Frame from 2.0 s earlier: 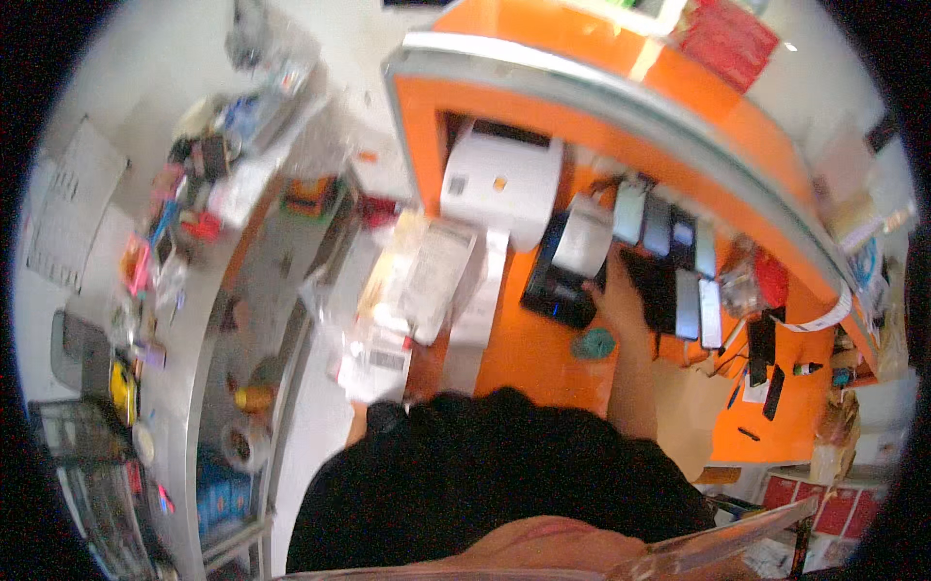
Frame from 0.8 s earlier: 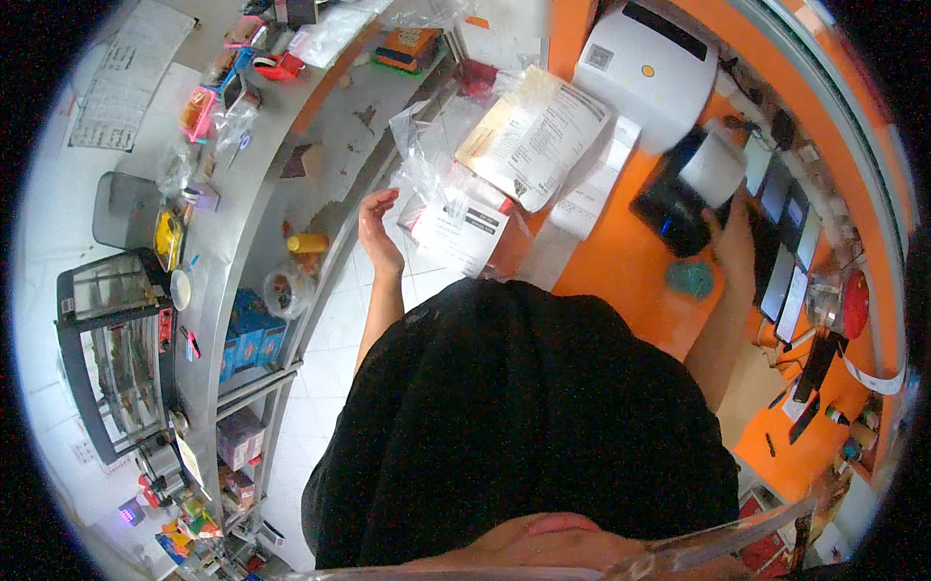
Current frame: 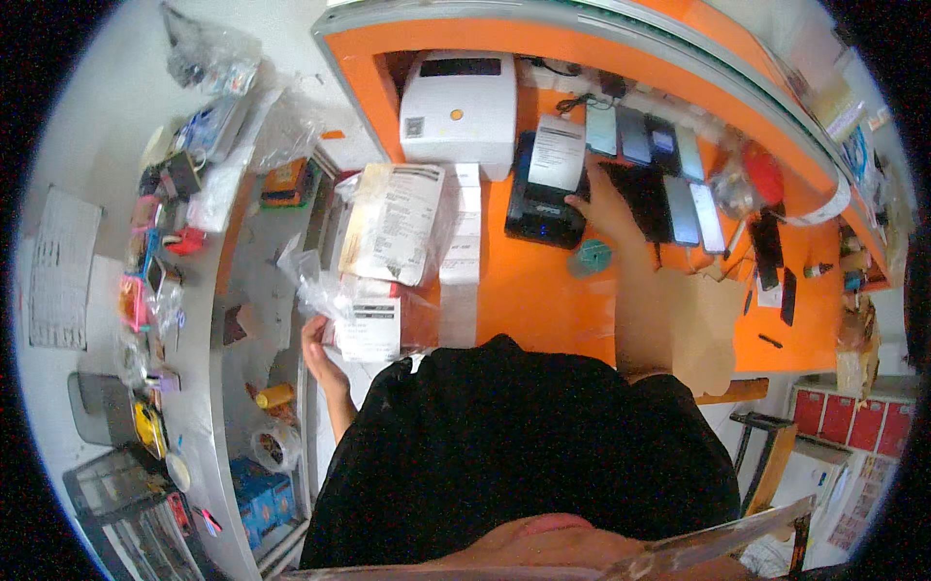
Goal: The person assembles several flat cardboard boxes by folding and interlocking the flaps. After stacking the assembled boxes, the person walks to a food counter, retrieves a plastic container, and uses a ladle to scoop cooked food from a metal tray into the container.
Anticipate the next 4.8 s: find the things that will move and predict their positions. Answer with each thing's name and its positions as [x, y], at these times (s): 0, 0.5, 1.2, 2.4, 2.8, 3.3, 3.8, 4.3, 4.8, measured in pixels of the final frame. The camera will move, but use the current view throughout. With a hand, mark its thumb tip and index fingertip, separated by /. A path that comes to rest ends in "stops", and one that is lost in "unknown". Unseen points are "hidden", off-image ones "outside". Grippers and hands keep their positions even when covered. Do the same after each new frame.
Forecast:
white printed order receipt: [557, 154] [556, 155] [600, 235] [545, 63] outside outside outside outside [166, 389]
white printed receipt copy: hidden hidden hidden [404, 26] outside outside outside outside hidden
left hand: [306, 343]/[318, 322] [492, 278]/[493, 222] [564, 241]/[553, 218] [324, 92]/[270, 53] [264, 226]/[252, 223] [302, 247]/[298, 250] [314, 249]/[309, 251] [314, 273]/[309, 272] [329, 440]/[219, 457]
right hand: [570, 198]/[588, 153] [568, 177]/[585, 158] [605, 242]/[598, 200] [500, 11]/[512, 10] outside outside outside outside [116, 364]/[91, 354]

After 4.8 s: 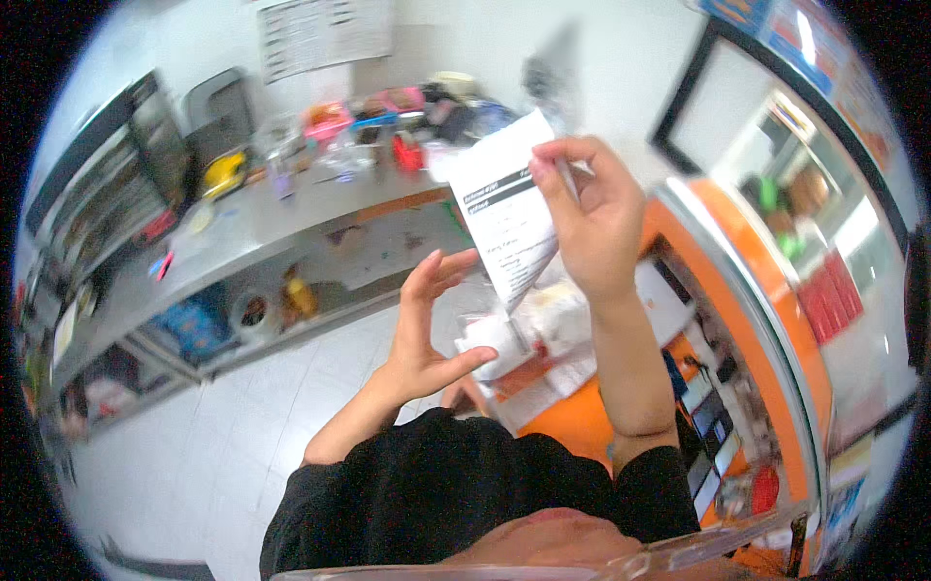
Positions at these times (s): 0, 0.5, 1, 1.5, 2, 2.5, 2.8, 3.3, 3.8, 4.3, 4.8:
white printed order receipt: [506, 203] [159, 361] [111, 397] [78, 324] [67, 295] [62, 210] [76, 152] [76, 154] [71, 159] stops
left hand: [489, 346]/[441, 258] [181, 399]/[128, 369] [121, 424]/[94, 406] [81, 344]/[65, 328] [69, 312]/[60, 300] [103, 344]/[99, 343] [166, 405]/[166, 408] [163, 395]/[164, 399] [162, 391]/[162, 395] [159, 375]/[160, 378] [155, 391]/[156, 395]
right hand: [539, 164]/[544, 141] [180, 357]/[157, 309] [118, 387]/[101, 366] [82, 313]/[72, 301] [68, 292]/[62, 280] [68, 211]/[63, 188] [86, 149]/[81, 131] [84, 148]/[80, 134] [77, 155]/[76, 140] [86, 117]/[88, 110] [108, 97]/[121, 85]

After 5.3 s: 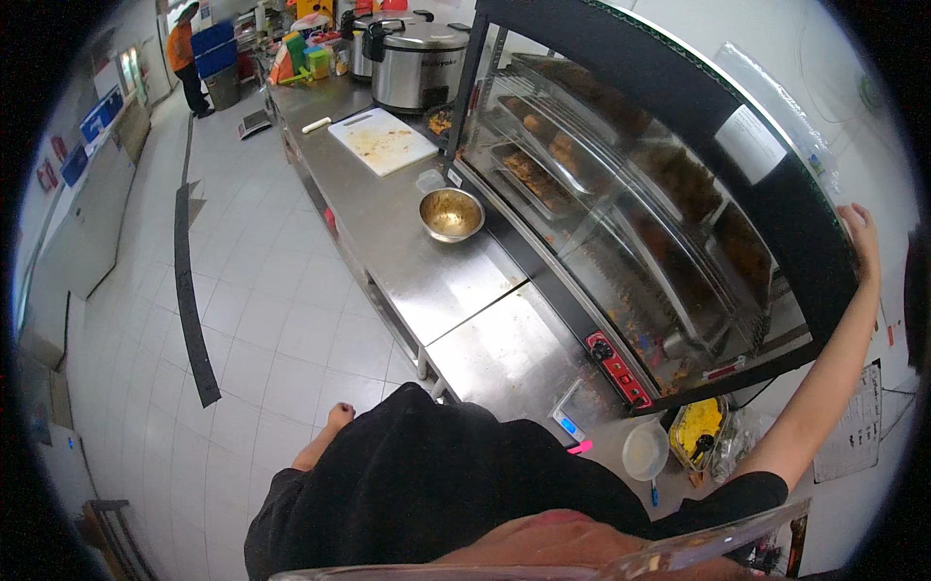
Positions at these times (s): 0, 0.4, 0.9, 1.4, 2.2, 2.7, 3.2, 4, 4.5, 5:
stack of clear plastic lids: hidden hidden [584, 368] [600, 356] [598, 376] [601, 355] [619, 356] hidden hidden hidden
clear plastic lid: hidden hidden hidden hidden hidden hidden [571, 366] [455, 317] [494, 363] [494, 363]
small clear plastic container: [431, 182] [431, 182] [431, 182] [431, 182] [431, 182] [431, 182] [431, 182] [431, 182] [437, 188] [479, 161]
left hand: [352, 407]/[348, 406] [403, 324]/[404, 312] [570, 417]/[600, 291] [603, 399]/[607, 293] [579, 422]/[598, 354] [572, 397]/[574, 389] [547, 402]/[548, 393] [462, 307]/[455, 298] [436, 197]/[429, 176] [472, 190]/[454, 142]
right hand: [846, 202]/[850, 203] [846, 215]/[874, 193] [592, 412]/[576, 331] [593, 407]/[599, 325] [589, 410]/[609, 340] [587, 403]/[609, 324] [609, 379]/[649, 309] [845, 177]/[859, 177] unknown

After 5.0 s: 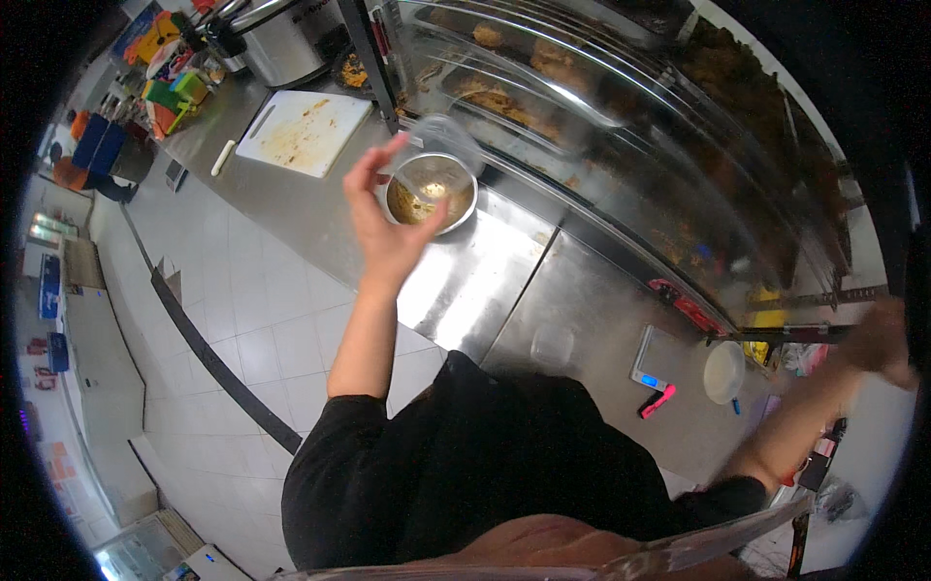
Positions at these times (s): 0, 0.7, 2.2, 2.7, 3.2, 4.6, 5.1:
small clear plastic container: [435, 160] [322, 406] [279, 449] [283, 446] [442, 391] [425, 307] [449, 401]
left hand: [444, 192]/[378, 144] [389, 367]/[259, 387] [319, 418]/[241, 472] [319, 423]/[258, 463] [431, 377]/[413, 344] [368, 450]/[391, 445] [385, 454]/[402, 454]

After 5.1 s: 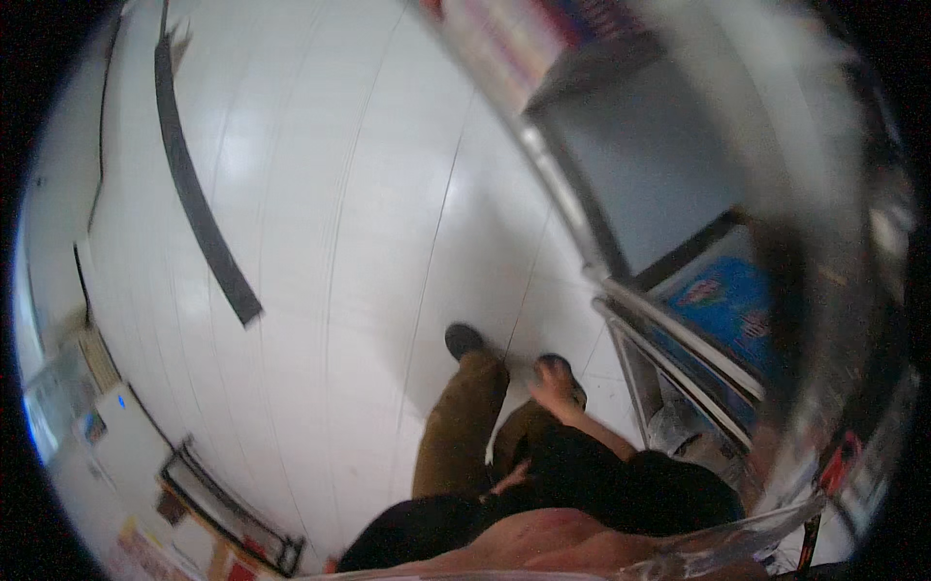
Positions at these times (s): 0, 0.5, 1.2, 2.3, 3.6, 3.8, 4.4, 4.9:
small clear plastic container: [529, 376] [610, 438] outside [773, 552] [807, 512] stops
pink highlighter: [767, 529] [767, 529] [767, 529] [767, 529] [767, 529] [769, 534] outside outside
left hand: [443, 482]/[457, 468] [598, 521]/[602, 466] unknown
right hand: [525, 378]/[535, 353] [629, 475]/[633, 439] unknown

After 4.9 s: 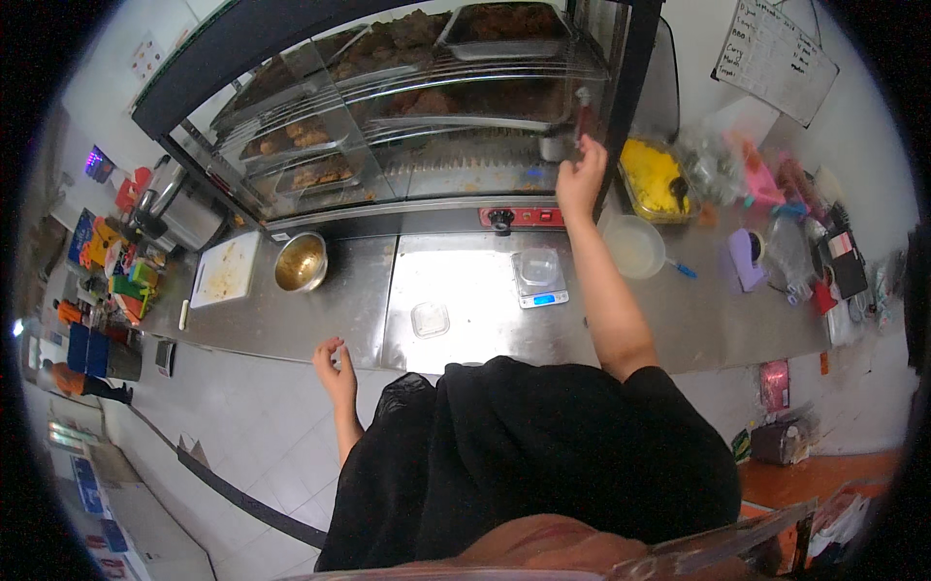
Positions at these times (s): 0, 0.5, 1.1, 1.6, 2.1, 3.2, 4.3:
sliding glass warmer door: [487, 116] [416, 171] stops
metal tray of cooked food: [554, 145] [546, 149] [528, 219] [480, 310] stops
black ladle: hidden hidden [528, 233] [485, 322] [493, 296] [525, 304] [535, 281]
left hand: [344, 349]/[340, 344] [358, 342]/[356, 338] [417, 347]/[417, 342] [468, 359]/[466, 351] [480, 366]/[456, 342] [476, 365]/[458, 340] [472, 365]/[456, 341]
right hand: [565, 162]/[579, 136] [571, 134]/[564, 131] [573, 235]/[568, 231] [523, 333]/[520, 318] [499, 310]/[492, 303] [526, 307]/[523, 304] [533, 282]/[530, 278]

